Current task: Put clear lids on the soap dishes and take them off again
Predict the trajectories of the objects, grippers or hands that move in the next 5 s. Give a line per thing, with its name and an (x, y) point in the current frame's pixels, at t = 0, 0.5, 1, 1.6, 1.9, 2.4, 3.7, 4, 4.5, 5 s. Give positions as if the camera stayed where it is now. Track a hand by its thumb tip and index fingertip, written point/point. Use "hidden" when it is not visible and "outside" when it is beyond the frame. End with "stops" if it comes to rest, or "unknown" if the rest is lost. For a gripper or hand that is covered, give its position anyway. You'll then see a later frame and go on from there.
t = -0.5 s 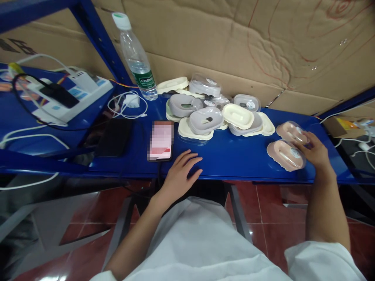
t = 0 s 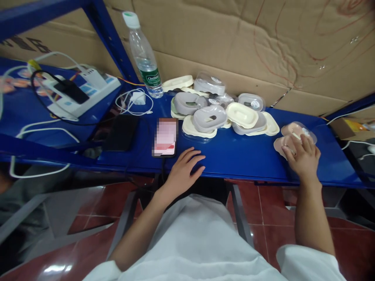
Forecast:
pink soap dish with clear lid: (290, 146) (291, 137) stops
grey slotted soap dish tray: (210, 118) (209, 117) (216, 134) (207, 156) (205, 157) (210, 152) (231, 157) (276, 152) (285, 144) (285, 144)
cream soap dish base: (193, 128) (196, 128) (207, 152) hidden hidden hidden hidden hidden hidden hidden
clear lid with sticker: (221, 101) (221, 101) (221, 101) (221, 101) (221, 101) (213, 116) (232, 155) (278, 151) (286, 143) (286, 143)
cream soap dish base: (242, 115) (242, 115) (242, 115) (242, 115) (242, 115) (242, 115) (242, 115) (242, 115) (242, 115) (235, 120)
clear lid with sticker: hidden hidden (195, 130) (195, 130) (195, 130) (195, 130) (195, 130) (195, 130) (199, 131) (207, 143)
left hand: (202, 166)/(206, 158) (201, 148)/(203, 135) (206, 161)/(210, 160) (202, 173)/(204, 156) (201, 172)/(204, 159) (204, 168)/(200, 139) (202, 168)/(203, 144) (202, 166)/(205, 148) (203, 151)/(206, 138) (206, 155)/(208, 143)
right hand: (282, 148)/(290, 137) (217, 129)/(213, 121) (225, 148)/(221, 139) (210, 173)/(205, 167) (218, 161)/(212, 150) (214, 135)/(215, 110) (235, 173)/(239, 153) (275, 165)/(286, 151) (257, 142)/(262, 126) (235, 136)/(233, 129)

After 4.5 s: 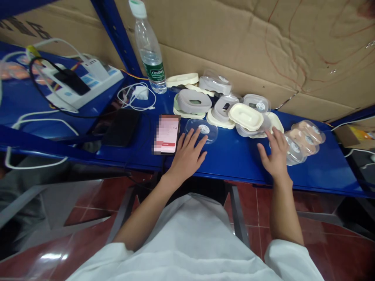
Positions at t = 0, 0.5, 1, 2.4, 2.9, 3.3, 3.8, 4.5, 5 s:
grey slotted soap dish tray: (256, 128) (256, 128) (256, 128) (215, 158) (212, 162) (211, 155) (211, 150) (215, 155) (242, 153)
cream soap dish base: (246, 116) (239, 121) (225, 153) hidden hidden hidden hidden hidden hidden
clear lid with sticker: (202, 130) (209, 144) (199, 133) (197, 133) (205, 135) (210, 130) (211, 144) (216, 154) (243, 151)
left hand: (204, 151)/(209, 138) (207, 156)/(210, 144) (206, 151)/(207, 139) (207, 177)/(207, 169) (203, 177)/(202, 170) (202, 169)/(197, 151) (203, 163)/(196, 136) (206, 167)/(206, 145) (206, 166)/(206, 145)
right hand: (260, 145)/(266, 129) (238, 138)/(237, 130) (231, 168)/(229, 156) (226, 147)/(215, 136) (212, 144)/(208, 127) (217, 136)/(213, 125) (221, 154)/(214, 141) (220, 167)/(219, 149) (249, 165)/(260, 149)

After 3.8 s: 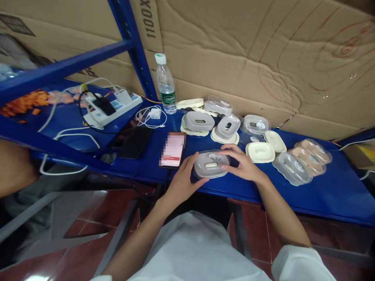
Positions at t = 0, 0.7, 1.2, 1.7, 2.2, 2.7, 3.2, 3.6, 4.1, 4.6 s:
grey slotted soap dish tray: (212, 165) (216, 170) (243, 169) (336, 189) (328, 181) stops
clear lid with sticker: (212, 160) (218, 169) (244, 168) (337, 187) (329, 179) stops
grey slotted soap dish tray: (228, 126) (228, 126) (228, 126) (228, 126) (228, 126) (228, 126) (213, 149) (209, 159) (215, 162) (249, 166)
cream soap dish base: (260, 152) (260, 152) (260, 152) (260, 152) (260, 152) (214, 162) (208, 167) hidden hidden hidden
left hand: (205, 178)/(199, 152) (208, 182)/(208, 160) (207, 181)/(208, 160) (206, 179)/(209, 169) (206, 179)/(209, 170) (206, 181)/(209, 169) (204, 175)/(199, 154) (203, 175)/(203, 159) (203, 175)/(206, 160) (203, 175)/(205, 162)
right hand: (221, 169)/(215, 156) (221, 183)/(220, 164) (250, 182)/(260, 167) (316, 186)/(348, 185) (274, 173)/(276, 161) (229, 154)/(215, 145) (212, 161)/(207, 153) (210, 175)/(203, 166) (219, 176)/(212, 168) (250, 181)/(249, 171)

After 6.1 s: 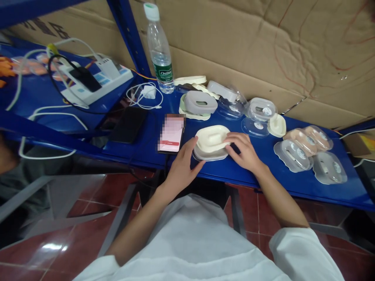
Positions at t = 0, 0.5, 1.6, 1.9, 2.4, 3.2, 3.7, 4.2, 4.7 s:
grey slotted soap dish tray: (211, 155) (214, 154) (212, 155) (212, 156) (213, 156) (221, 158) (249, 143) (251, 141) (251, 141)
clear lid with sticker: (262, 108) (262, 108) (215, 152) (215, 153) (215, 153) (222, 156) (250, 141) stops
grey slotted soap dish tray: (201, 102) (201, 102) (201, 102) (201, 102) (201, 102) (201, 102) (201, 102) (199, 103) (209, 148)
cream soap dish base: (212, 139) (215, 129) (215, 129) (215, 129) (215, 129) (215, 129) (216, 129) (207, 151) hidden
clear lid with sticker: (255, 127) (255, 127) (255, 127) (255, 127) (255, 127) (256, 137) (268, 131) stops
left hand: (203, 160)/(199, 138) (203, 166)/(206, 156) (205, 165)/(207, 146) (208, 167)/(208, 146) (209, 165)/(209, 146) (213, 167)/(211, 151) (222, 150)/(218, 138) (198, 165)/(204, 156) (197, 163)/(204, 153)
right hand: (226, 147)/(223, 142) (244, 134)/(247, 123) (212, 168)/(209, 147) (212, 168)/(211, 148) (212, 168)/(210, 148) (255, 146)/(257, 135) (247, 150)/(245, 139) (208, 114)/(202, 109) (217, 163)/(208, 157)

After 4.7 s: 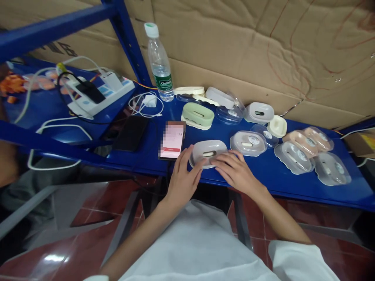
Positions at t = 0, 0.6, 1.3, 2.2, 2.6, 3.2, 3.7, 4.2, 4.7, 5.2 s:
grey slotted soap dish tray: (248, 144) (248, 144) (248, 144) (248, 144) (248, 144) (234, 142) (218, 128) (208, 123) stops
clear lid with sticker: (249, 142) (249, 142) (249, 142) (249, 142) (249, 142) (236, 140) (220, 127) (210, 121) stops
grey slotted soap dish tray: (209, 153) (209, 157) (210, 159) (207, 160) (206, 161) (239, 169) (236, 152) (227, 140) stops
clear lid with sticker: (265, 135) (265, 135) hidden (208, 157) (207, 159) (240, 168) (238, 150) (228, 138) stops
grey slotted soap dish tray: (260, 113) (260, 113) (260, 113) (260, 113) (260, 113) (260, 113) (260, 113) (260, 113) (245, 147) (224, 162)
left hand: (198, 168)/(205, 158) (205, 169)/(207, 165) (205, 172)/(203, 166) (204, 171)/(195, 146) (204, 172)/(200, 149) (221, 176)/(225, 160) (220, 160)/(222, 143) (221, 154)/(216, 139) (230, 164)/(237, 149) (210, 178)/(218, 172)
right hand: (218, 168)/(209, 162) (206, 127)/(201, 119) unknown

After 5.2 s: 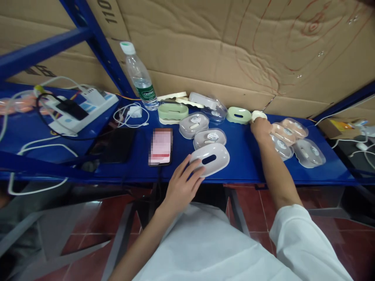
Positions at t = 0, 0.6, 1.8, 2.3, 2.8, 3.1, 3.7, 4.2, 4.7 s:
grey slotted soap dish tray: (210, 140) (210, 140) (210, 140) (210, 140) (210, 140) (210, 140) (210, 140) (232, 134) (244, 131)
clear lid with sticker: (211, 138) (211, 138) (211, 138) (211, 138) (211, 138) (211, 138) (211, 138) (233, 132) (245, 129)
grey slotted soap dish tray: (209, 159) (227, 165) (197, 166) (205, 162) (208, 166) (207, 166) (201, 166) (204, 150) (218, 139)
cream soap dish base: (258, 117) (228, 167) hidden hidden hidden hidden hidden hidden hidden
clear lid with sticker: (214, 106) (214, 106) (217, 106) (222, 137) (209, 164) (208, 164) (202, 165) (205, 148) (219, 138)
green slotted soap dish tray: (239, 115) (239, 115) (239, 115) (239, 115) (239, 115) (239, 115) (239, 115) (239, 115) (231, 126)
left hand: (200, 176)/(206, 169) (214, 184)/(220, 176) (188, 180)/(190, 175) (196, 176)/(196, 165) (201, 179)/(196, 158) (199, 178)/(196, 158) (193, 178)/(192, 163) (196, 162)/(195, 151) (207, 150)/(203, 137)
right hand: (248, 116)/(253, 121) (247, 173)/(243, 170) (218, 112)/(223, 100) (230, 135)/(230, 132) (211, 181)/(204, 165) (209, 180)/(202, 165) (213, 166)/(204, 149) (236, 133)/(232, 125) unknown

